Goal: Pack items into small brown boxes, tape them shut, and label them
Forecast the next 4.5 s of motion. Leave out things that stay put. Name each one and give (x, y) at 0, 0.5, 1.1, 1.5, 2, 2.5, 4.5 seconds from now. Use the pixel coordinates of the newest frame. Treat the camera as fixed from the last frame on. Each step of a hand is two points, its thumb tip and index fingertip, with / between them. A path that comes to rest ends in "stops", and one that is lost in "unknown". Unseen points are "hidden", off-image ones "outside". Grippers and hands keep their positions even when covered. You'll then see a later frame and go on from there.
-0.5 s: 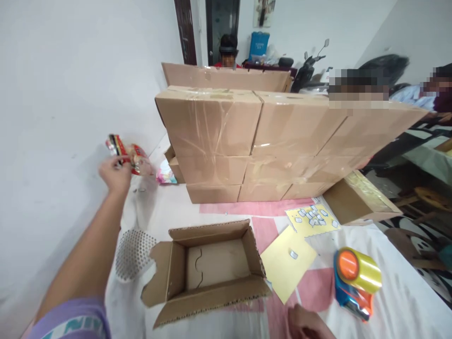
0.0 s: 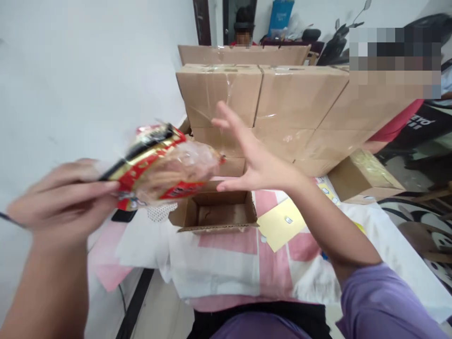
small brown cardboard box: (215, 209) (215, 209) (224, 211) (224, 209) (224, 211) (224, 211) (224, 215)
red and clear snack bag: (162, 169) (212, 210) (224, 205) (224, 205) hidden hidden hidden
orange and blue tape dispenser with yellow tape: (342, 242) (342, 242) (342, 242) (342, 242) (342, 242) (342, 244) (387, 257)
left hand: (130, 198)/(102, 193) (184, 226)/(164, 198) (195, 220)/(185, 200) (195, 212)/(185, 199) (232, 225)/(233, 201) (233, 220)/(235, 199) (276, 253)/(270, 259)
right hand: (219, 193)/(210, 119) (221, 204)/(199, 199) (264, 199)/(259, 189) (255, 192)/(250, 178) (276, 216)/(271, 203) (348, 238)/(345, 233) (397, 244)/(375, 239)

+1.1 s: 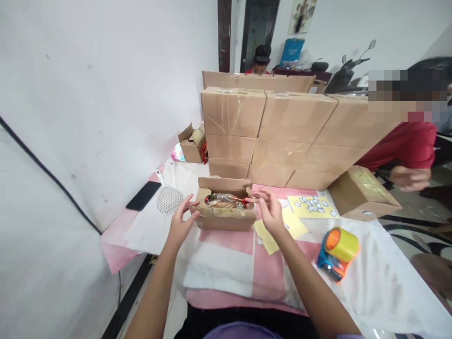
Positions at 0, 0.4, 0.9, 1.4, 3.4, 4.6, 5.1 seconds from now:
orange and blue tape dispenser with yellow tape: (337, 253) (337, 253) (337, 253) (336, 255) (365, 261) (342, 253) (342, 253)
left hand: (200, 211)/(193, 195) (200, 205)/(192, 194) (232, 221)/(234, 200) (233, 217)/(236, 199) (270, 250)/(265, 258) (210, 202)/(200, 180) (200, 201)/(189, 185)
right hand: (261, 197)/(258, 189) (254, 191)/(251, 179) (271, 215)/(268, 203) (342, 247)/(341, 245) (384, 251)/(367, 249) (232, 191)/(234, 196) (207, 187)/(207, 190)

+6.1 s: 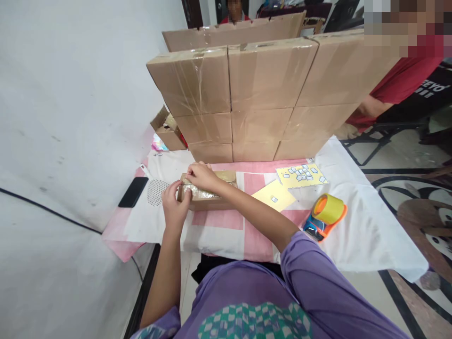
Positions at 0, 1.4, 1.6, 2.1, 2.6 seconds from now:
small white label sticker: (274, 199) hidden hidden (274, 200) (259, 195)
left hand: (188, 189)/(184, 182) (189, 198)/(189, 191) (189, 199)/(190, 193) (189, 201)/(188, 198) (190, 201)/(188, 199)
right hand: (186, 176)/(189, 179) (281, 202)/(272, 198) (281, 200)/(273, 199) (279, 201)/(271, 200) (260, 193)/(258, 194)

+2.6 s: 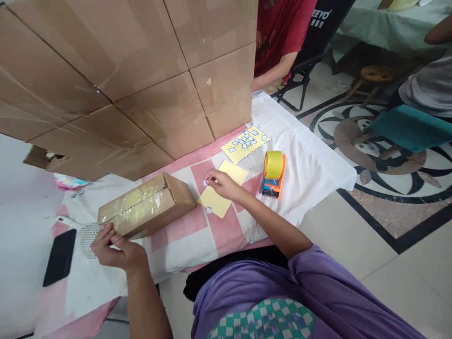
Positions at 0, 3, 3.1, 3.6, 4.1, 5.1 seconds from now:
small brown cardboard box: (145, 208) (145, 208) (142, 211) (137, 215) (324, 63) (257, 84)
small white label sticker: (206, 183) hidden (186, 199) hidden hidden (261, 96)
left hand: (115, 236)/(118, 233) (107, 233)/(113, 231) (110, 233)/(112, 233) (106, 235)/(107, 238) (178, 208)/(171, 197) unknown
right hand: (206, 180)/(204, 182) (194, 212)/(194, 184) (191, 221)/(188, 193) (170, 233)/(158, 184) (284, 158)/(331, 117) (319, 160)/(340, 146)

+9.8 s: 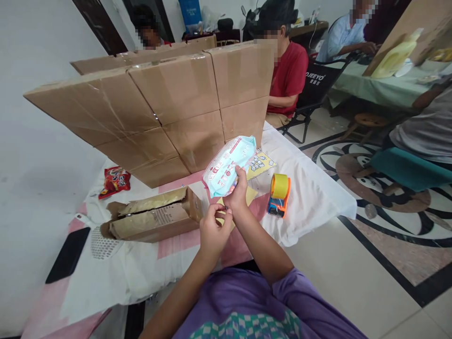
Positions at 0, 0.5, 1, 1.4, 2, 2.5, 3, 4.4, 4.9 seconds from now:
small brown box with printed flap: (154, 217) (154, 217) (154, 217) (154, 217) (154, 217) (154, 217) (150, 228) (162, 227) (141, 220)
pink and blue wipes pack: (230, 166) (245, 170) (258, 183) (255, 187) (266, 188) (258, 194) hidden (95, 222) (146, 230)
left hand: (229, 210)/(226, 210) (230, 214)/(231, 214) (242, 224)/(241, 222) (239, 221)/(242, 228) (233, 213)/(234, 217) (222, 221)/(230, 218) (170, 227)/(165, 226) (143, 235)/(145, 226) unknown
right hand: (236, 166)/(235, 169) (248, 172)/(243, 172) (260, 184)/(256, 184) (259, 187)/(256, 184) (269, 187)/(266, 182) (265, 193)/(260, 185) unknown

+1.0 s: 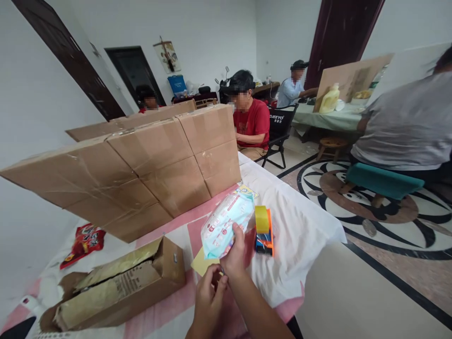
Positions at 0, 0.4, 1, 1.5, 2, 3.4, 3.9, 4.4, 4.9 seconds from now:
small brown box with printed flap: (120, 287) (120, 287) (120, 287) (120, 287) (109, 305) (129, 299) (103, 293) (103, 307) (114, 297)
pink and blue wipes pack: (227, 223) (227, 228) (239, 226) (237, 233) hidden (31, 311) (106, 308) (109, 295) hidden
left hand: (224, 275)/(225, 271) (220, 271)/(226, 279) (218, 261)/(221, 265) (201, 276)/(210, 270) (134, 298)/(128, 297) (102, 317)/(107, 301) unknown
right hand: (234, 223)/(233, 223) (235, 226)/(234, 222) (245, 224)/(245, 218) (244, 231)/(242, 220) unknown

